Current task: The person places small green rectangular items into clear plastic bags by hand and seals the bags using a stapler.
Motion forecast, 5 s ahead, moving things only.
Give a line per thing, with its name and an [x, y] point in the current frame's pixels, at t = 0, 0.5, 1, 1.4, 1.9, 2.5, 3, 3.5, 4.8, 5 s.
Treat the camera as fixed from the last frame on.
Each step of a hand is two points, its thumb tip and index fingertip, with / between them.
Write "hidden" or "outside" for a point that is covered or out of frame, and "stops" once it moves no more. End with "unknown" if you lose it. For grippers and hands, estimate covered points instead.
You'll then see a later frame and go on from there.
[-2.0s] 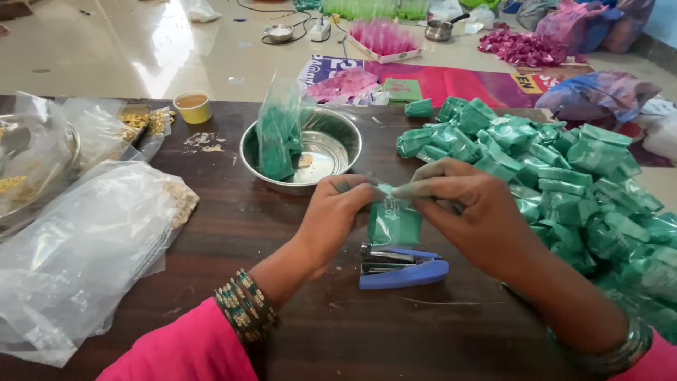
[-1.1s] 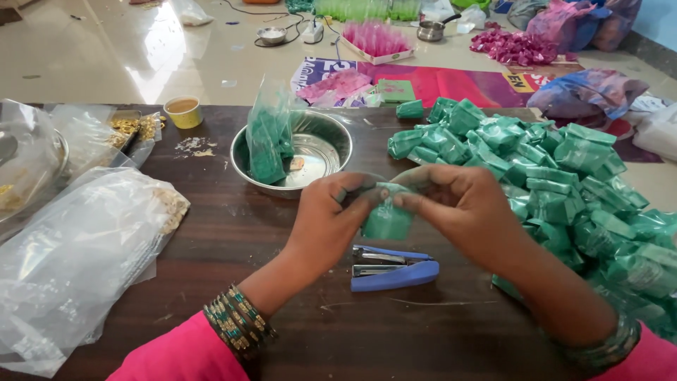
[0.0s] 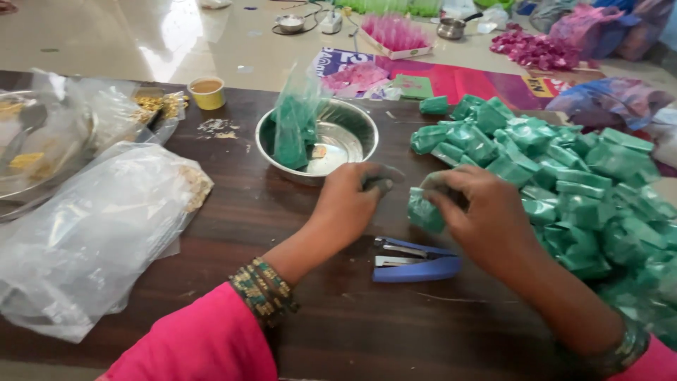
small folded green packet: [425, 211] [420, 211] [415, 215] [420, 208] [420, 198] [414, 202] [415, 195] [418, 199] [434, 206] [431, 205]
left hand: [388, 185]/[397, 176] [392, 182]/[401, 171] [416, 198]/[419, 198] [407, 193]/[411, 196] [415, 195]/[416, 182] [402, 177]/[411, 179] [410, 189]/[411, 181] [416, 202]/[416, 186] [431, 208]/[440, 189] [433, 204]/[434, 189]
right hand: [431, 196]/[428, 185] [430, 202]/[430, 192] [430, 194]/[420, 190] [442, 194]/[427, 182] [442, 188]/[436, 174] [447, 208]/[435, 186] [443, 207]/[435, 180] [444, 208]/[435, 186] [460, 211]/[454, 198] [455, 212]/[447, 195]

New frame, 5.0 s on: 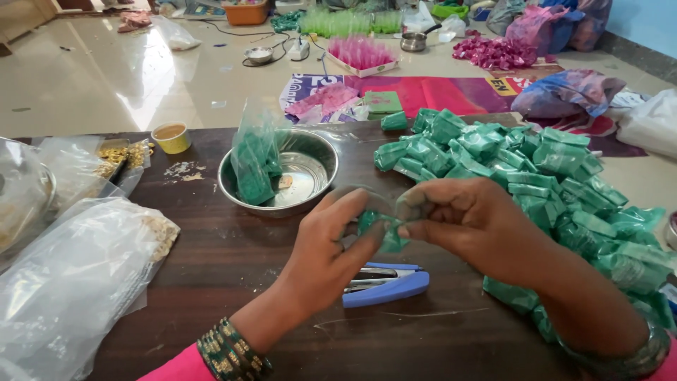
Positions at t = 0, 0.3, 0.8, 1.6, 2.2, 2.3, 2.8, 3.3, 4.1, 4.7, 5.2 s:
small folded green packet: [383, 231] [377, 228] [363, 212] [323, 204] [324, 214] [330, 215] [337, 214] [346, 202] [351, 202] [341, 198] [328, 222]
blue stapler: [385, 286] [385, 286] [385, 286] [382, 289] [383, 270] [385, 255] [383, 248] [399, 234] [399, 227] [387, 225] [374, 291]
left hand: [381, 231]/[381, 215] [371, 226]/[367, 211] [376, 209]/[379, 192] [325, 181]/[336, 182] [328, 189]/[341, 186] [339, 197]/[348, 197] [352, 218]/[353, 206] [361, 228]/[365, 189] [362, 232]/[365, 199] [335, 189]/[344, 177] [301, 229]/[329, 201]
right hand: [409, 234]/[400, 218] [398, 227]/[390, 214] [385, 220]/[384, 204] [374, 293]/[367, 261] [372, 282]/[354, 251] [372, 274]/[358, 242] [374, 276]/[354, 238] [385, 258]/[375, 228] [380, 241]/[381, 225] [373, 241]/[384, 196] [371, 316]/[355, 265]

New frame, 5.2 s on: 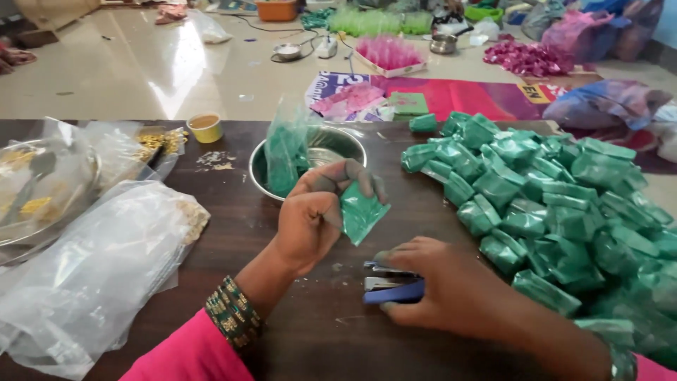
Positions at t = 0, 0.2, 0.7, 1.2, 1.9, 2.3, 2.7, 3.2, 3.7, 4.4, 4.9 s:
small folded green packet: [361, 213] [365, 213] [380, 226] [507, 179] [516, 165] stops
clear plastic bag with green contents: [282, 169] [282, 169] [282, 169] [282, 169] [282, 169] [282, 169] [303, 168] [387, 152] [403, 228] [402, 176] [396, 191]
left hand: [334, 217]/[364, 192] [338, 219]/[369, 194] [359, 229]/[387, 187] [369, 204]/[376, 186] [387, 232]/[390, 228] [379, 226]/[385, 222] [388, 237]/[394, 235] [356, 213]/[357, 203] [362, 229]/[372, 211] [388, 217]/[388, 178] [374, 206]/[392, 213]
right hand: [396, 309]/[382, 258] [389, 311]/[384, 256] [407, 252]/[400, 233] [531, 175]/[520, 172] [532, 144]/[535, 129] [331, 155]/[309, 119] [323, 157]/[322, 150] [397, 115]/[402, 102] [408, 222]/[410, 196] [416, 162]/[406, 153] [402, 169]/[411, 156]

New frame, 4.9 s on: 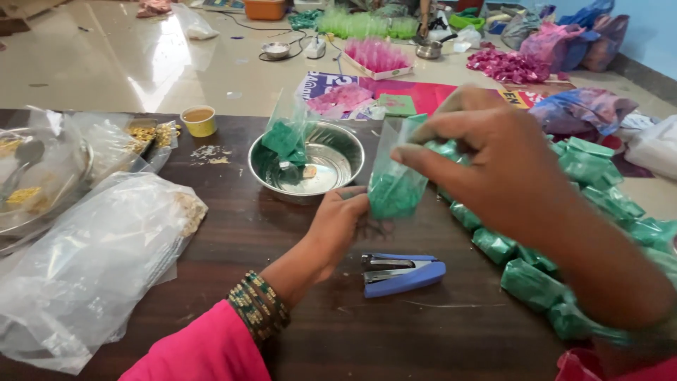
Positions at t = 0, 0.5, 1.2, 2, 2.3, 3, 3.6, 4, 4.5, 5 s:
clear plastic bag with green contents: [397, 183] [420, 196] [385, 178] [387, 189] [392, 181] [417, 169] [414, 173] [412, 174] [412, 179] [410, 185]
left hand: [374, 198]/[391, 205] [389, 211]/[399, 214] [372, 194]/[393, 200] [385, 208]/[393, 220] [384, 196]/[395, 207] [406, 208]/[399, 193] [410, 212]/[386, 189] [414, 212]/[392, 185] [414, 217]/[395, 187] [409, 221]/[389, 199]
right hand: [409, 159]/[415, 147] [420, 155]/[435, 150] [420, 217]/[426, 200] [405, 225]/[415, 208] [414, 220]/[417, 210] [427, 209]/[432, 200] [428, 210]/[436, 195] [427, 210]/[448, 176] [431, 208]/[442, 184] [424, 211]/[427, 181]

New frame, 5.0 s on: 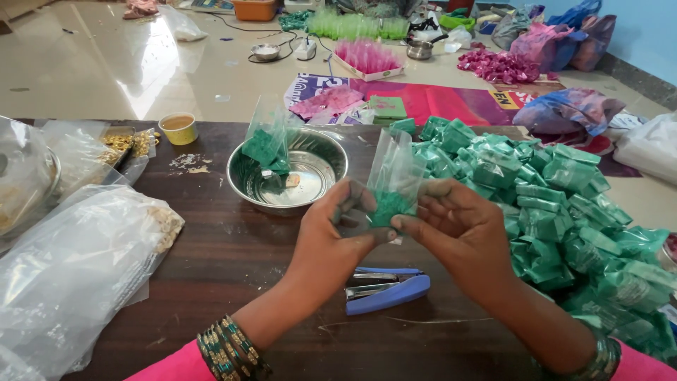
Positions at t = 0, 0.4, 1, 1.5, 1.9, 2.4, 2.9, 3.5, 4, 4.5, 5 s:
clear plastic bag with green contents: [392, 195] [389, 200] [388, 202] [390, 215] [384, 233] [396, 231] [388, 233] [384, 234] [383, 225] [391, 230] [380, 231]
left hand: [389, 235]/[368, 213] [383, 237]/[370, 211] [383, 233]/[369, 193] [382, 213]/[373, 212] [379, 215]/[376, 211] [393, 242]/[382, 235] [379, 221]/[369, 218] [374, 219]/[375, 214] [371, 210]/[375, 213] [390, 238]/[388, 212] [375, 213]/[376, 213]
right hand: [405, 225]/[407, 192] [401, 227]/[403, 191] [399, 226]/[408, 192] [406, 217]/[406, 206] [411, 212]/[414, 202] [420, 205]/[426, 194] [410, 213]/[415, 204] [405, 217]/[415, 184] [405, 217]/[404, 208] [409, 207]/[409, 196] [398, 219]/[399, 215]

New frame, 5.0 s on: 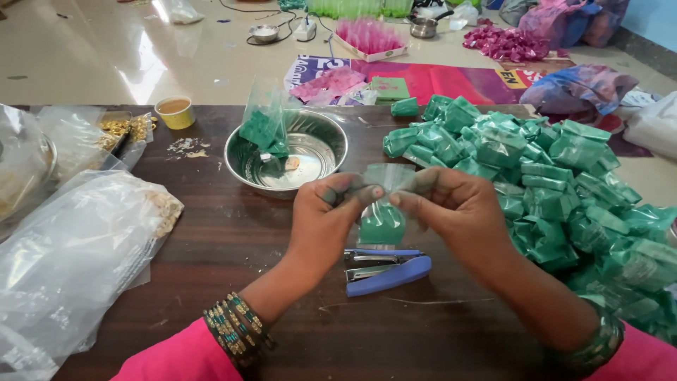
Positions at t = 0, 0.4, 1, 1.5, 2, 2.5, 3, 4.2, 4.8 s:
clear plastic bag with green contents: [383, 213] [379, 210] [367, 251] [392, 206] [385, 211] [389, 238] [384, 230] [388, 231] [390, 230]
left hand: [378, 194]/[378, 194] [371, 188]/[373, 199] [374, 204]/[390, 204] [384, 201]/[386, 196] [382, 199]/[380, 198] [370, 186]/[381, 177] [371, 194]/[375, 188] [377, 200]/[381, 187] [374, 192]/[382, 196]
right hand: [401, 200]/[402, 196] [400, 199]/[401, 195] [392, 207]/[383, 198] [413, 181]/[412, 170] [400, 196]/[396, 188] [410, 191]/[401, 175] [402, 199]/[397, 185] [425, 200]/[401, 191] [408, 197]/[401, 181]

